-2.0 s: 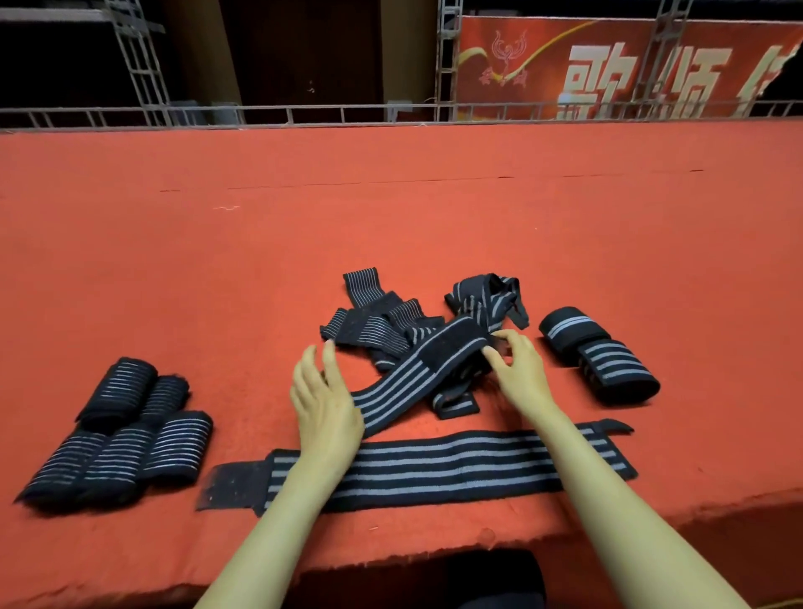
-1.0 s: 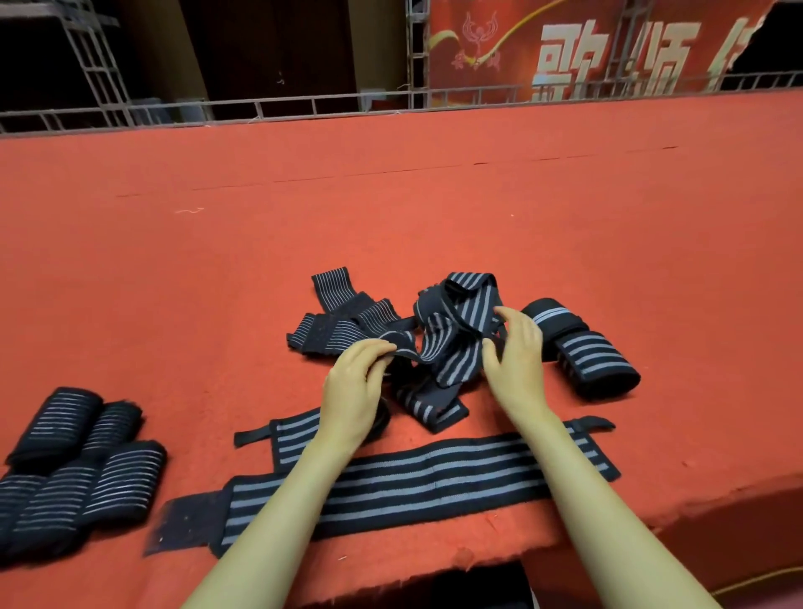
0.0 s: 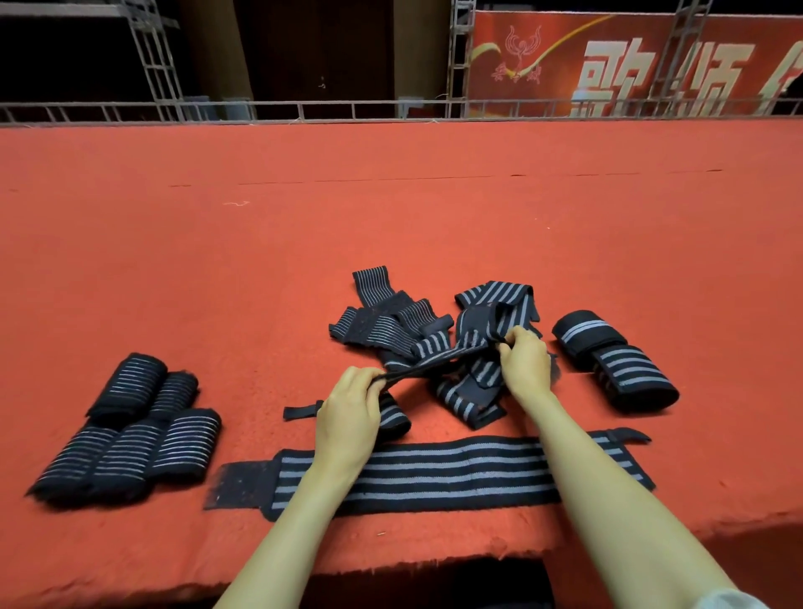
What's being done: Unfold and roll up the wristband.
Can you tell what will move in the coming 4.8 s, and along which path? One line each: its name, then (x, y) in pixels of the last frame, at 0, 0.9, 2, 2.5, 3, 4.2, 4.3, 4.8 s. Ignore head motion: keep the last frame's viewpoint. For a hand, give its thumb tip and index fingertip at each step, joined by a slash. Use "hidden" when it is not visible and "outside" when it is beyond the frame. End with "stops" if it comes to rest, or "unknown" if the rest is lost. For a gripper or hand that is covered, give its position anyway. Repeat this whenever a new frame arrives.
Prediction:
black wristband with grey stripes and velcro patch: (408, 370) (414, 375) (392, 384) (396, 420) (391, 407) (413, 404) (418, 441) (439, 434)
left hand: (377, 377)/(383, 375) (379, 374)/(393, 324) (387, 343)/(391, 350) (420, 386)/(415, 370) (392, 352)/(391, 349) (289, 426)/(264, 412) (282, 451)/(268, 440) (275, 468)/(263, 481)
right hand: (505, 344)/(508, 347) (480, 345)/(483, 341) (500, 343)/(511, 335) (414, 361)/(418, 359) (413, 347)/(408, 348) (441, 369)/(444, 329) (423, 408)/(432, 370) (509, 396)/(518, 366)

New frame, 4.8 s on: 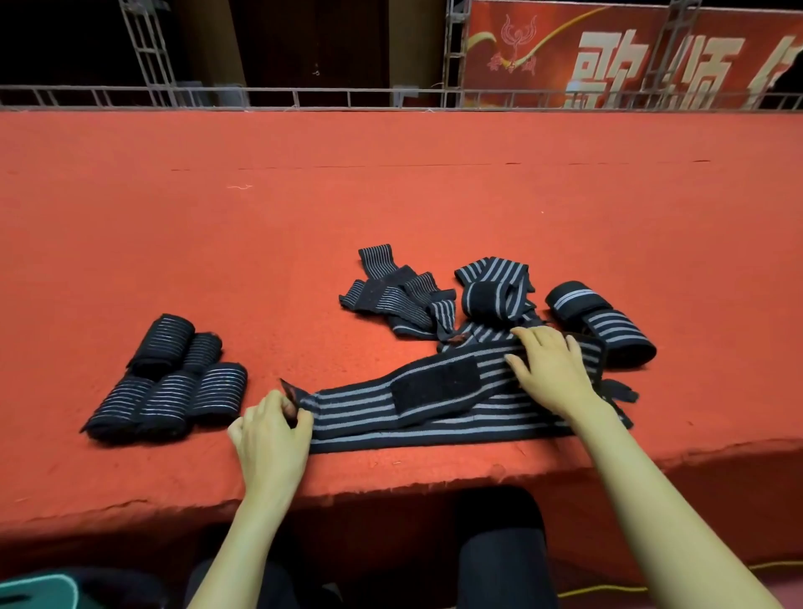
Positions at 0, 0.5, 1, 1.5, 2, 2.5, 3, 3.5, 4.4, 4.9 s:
black wristband with grey stripes and velcro patch: (445, 383) (450, 374) (458, 397) (464, 401) (458, 409) (453, 412) (445, 409) (448, 409) (454, 407) (460, 408)
left hand: (301, 411)/(292, 420) (296, 390)/(288, 400) (301, 403)/(293, 409) (283, 408)/(274, 416) (271, 418)/(263, 425) (268, 418)/(261, 421) (258, 427)/(233, 425) (260, 412)/(230, 425) (286, 414)/(285, 410) (300, 413)/(296, 398)
right hand: (507, 352)/(515, 327) (542, 322)/(554, 319) (500, 372)/(512, 355) (403, 437)/(403, 379) (395, 444)/(399, 390) (386, 444)/(389, 392) (301, 443)/(298, 407) (301, 443)/(286, 407) (312, 448)/(300, 412) (340, 451)/(335, 411)

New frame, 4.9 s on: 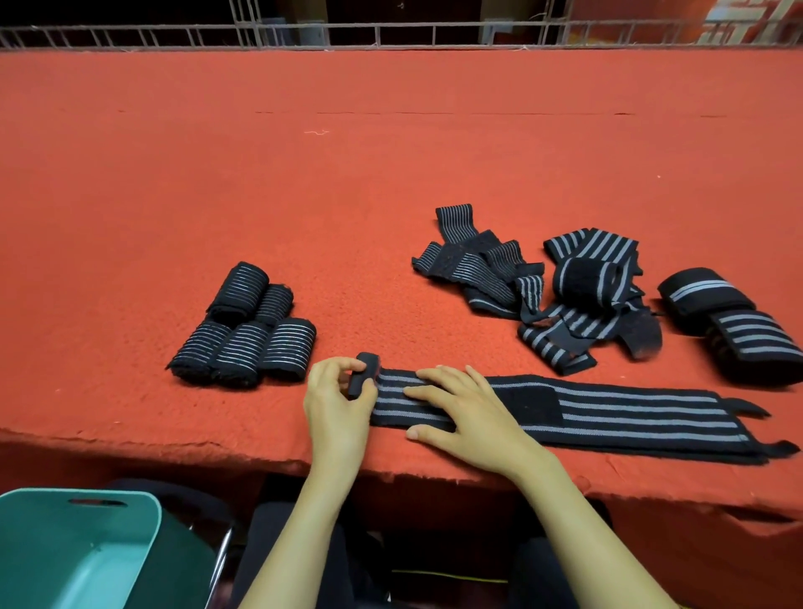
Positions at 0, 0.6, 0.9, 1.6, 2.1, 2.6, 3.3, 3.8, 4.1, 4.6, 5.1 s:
black wristband with grey stripes and velcro patch: (546, 407) (564, 411) (558, 409) (494, 411) (486, 411) (483, 409) (497, 411) (474, 402) (432, 402) (420, 392) (445, 399)
black wristband with grey stripes: (552, 442) (599, 443) (590, 445) (498, 449) (478, 425) (487, 423) (520, 415) (502, 406) (450, 412) (422, 397) (456, 402)
left hand: (367, 383)/(364, 367) (400, 401)/(408, 390) (412, 394)/(391, 373) (355, 410)/(355, 380) (366, 411)/(379, 401) (385, 406)/(371, 383) (465, 397)/(467, 381) (468, 405)/(431, 374) (420, 397)/(382, 368) (424, 405)/(404, 366) (444, 391)/(457, 388)
right hand: (407, 431)/(402, 385) (438, 434)/(434, 390) (435, 431)/(436, 391) (367, 439)/(368, 394) (417, 444)/(421, 391) (418, 443)/(423, 388) (466, 443)/(471, 380) (471, 445)/(474, 379) (455, 441)/(453, 390) (438, 441)/(438, 390) (457, 445)/(455, 390)

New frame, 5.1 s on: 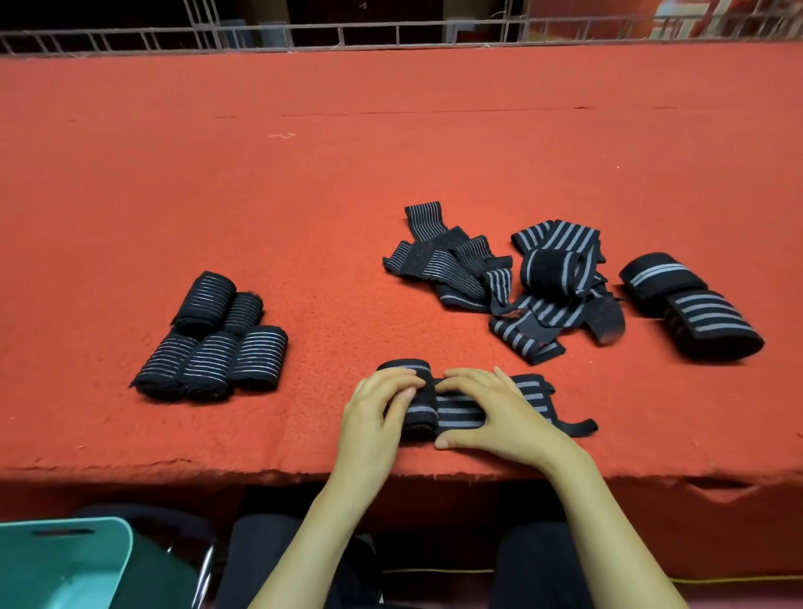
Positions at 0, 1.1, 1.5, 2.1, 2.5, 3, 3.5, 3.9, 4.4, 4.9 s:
black wristband with grey stripes and velcro patch: (418, 397) (503, 393) (497, 399) (402, 383) (419, 362) (457, 384) (482, 368) (482, 368) (612, 367) (643, 346)
black wristband with grey stripes: (418, 399) (503, 393) (497, 399) (402, 383) (419, 362) (457, 384) (482, 368) (482, 368) (612, 367) (643, 346)
left hand: (416, 388)/(429, 385) (524, 397)/(515, 385) (490, 404)/(474, 373) (403, 385)/(370, 357) (444, 374)/(422, 354) (453, 395)/(430, 361) (476, 392)/(463, 346) (473, 386)/(463, 350) (617, 366)/(598, 337) (665, 343)/(627, 322)
right hand: (432, 441)/(429, 387) (498, 448)/(512, 354) (510, 452)/(514, 362) (407, 439)/(418, 355) (454, 386)/(442, 356) (469, 377)/(472, 351) (489, 394)/(496, 338) (488, 392)/(501, 348) (632, 376)/(639, 346) (673, 335)/(674, 332)

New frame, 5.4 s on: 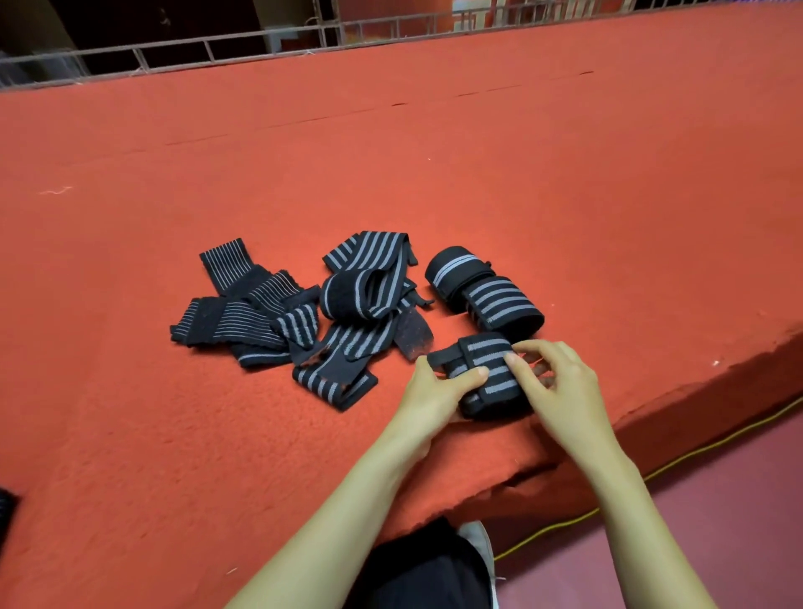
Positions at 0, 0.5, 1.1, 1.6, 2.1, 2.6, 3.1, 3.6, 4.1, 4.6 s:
black wristband with grey stripes and velcro patch: (492, 374) (530, 354) (544, 354) stops
black wristband with grey stripes: (492, 374) (530, 354) (544, 354) stops
black wristband with grey stripes: (364, 283) (364, 283) (364, 283) (361, 288) (344, 291) (306, 312) (289, 324) (259, 354) (256, 384) (279, 407)
left hand: (490, 370)/(475, 355) (521, 360)/(503, 350) (422, 374)/(429, 339) (295, 364)/(289, 325) (331, 342)/(310, 305) (259, 326)/(260, 328) (218, 348)/(212, 345) (165, 405)/(173, 396) (78, 443)/(108, 423) (109, 462)/(105, 458)
right hand: (509, 357)/(510, 351) (537, 349)/(544, 328) (457, 387)/(455, 350) (348, 329)/(366, 278) (340, 295)/(348, 274) (350, 366)/(332, 347) (346, 359)/(332, 352) (343, 358)/(330, 337) (316, 339)/(302, 316) (389, 356)/(366, 338)

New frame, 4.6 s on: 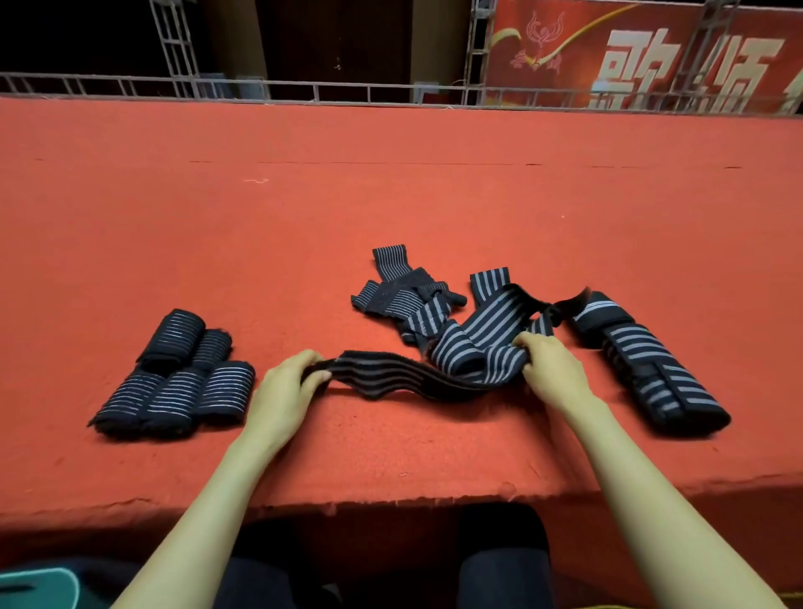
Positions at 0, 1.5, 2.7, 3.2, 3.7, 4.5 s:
black wristband with grey stripes: (427, 379) (415, 439) (432, 437) (442, 433) (457, 440) (432, 456)
left hand: (327, 372)/(325, 368) (520, 407)/(515, 385) (508, 387)/(511, 386) (520, 385)/(518, 382) (495, 413)/(502, 395) (313, 419)/(316, 416)
right hand: (534, 362)/(514, 344) (567, 387)/(564, 366) (534, 398)/(546, 398) (557, 415)/(577, 401) (587, 406)/(574, 396) (507, 417)/(521, 402)

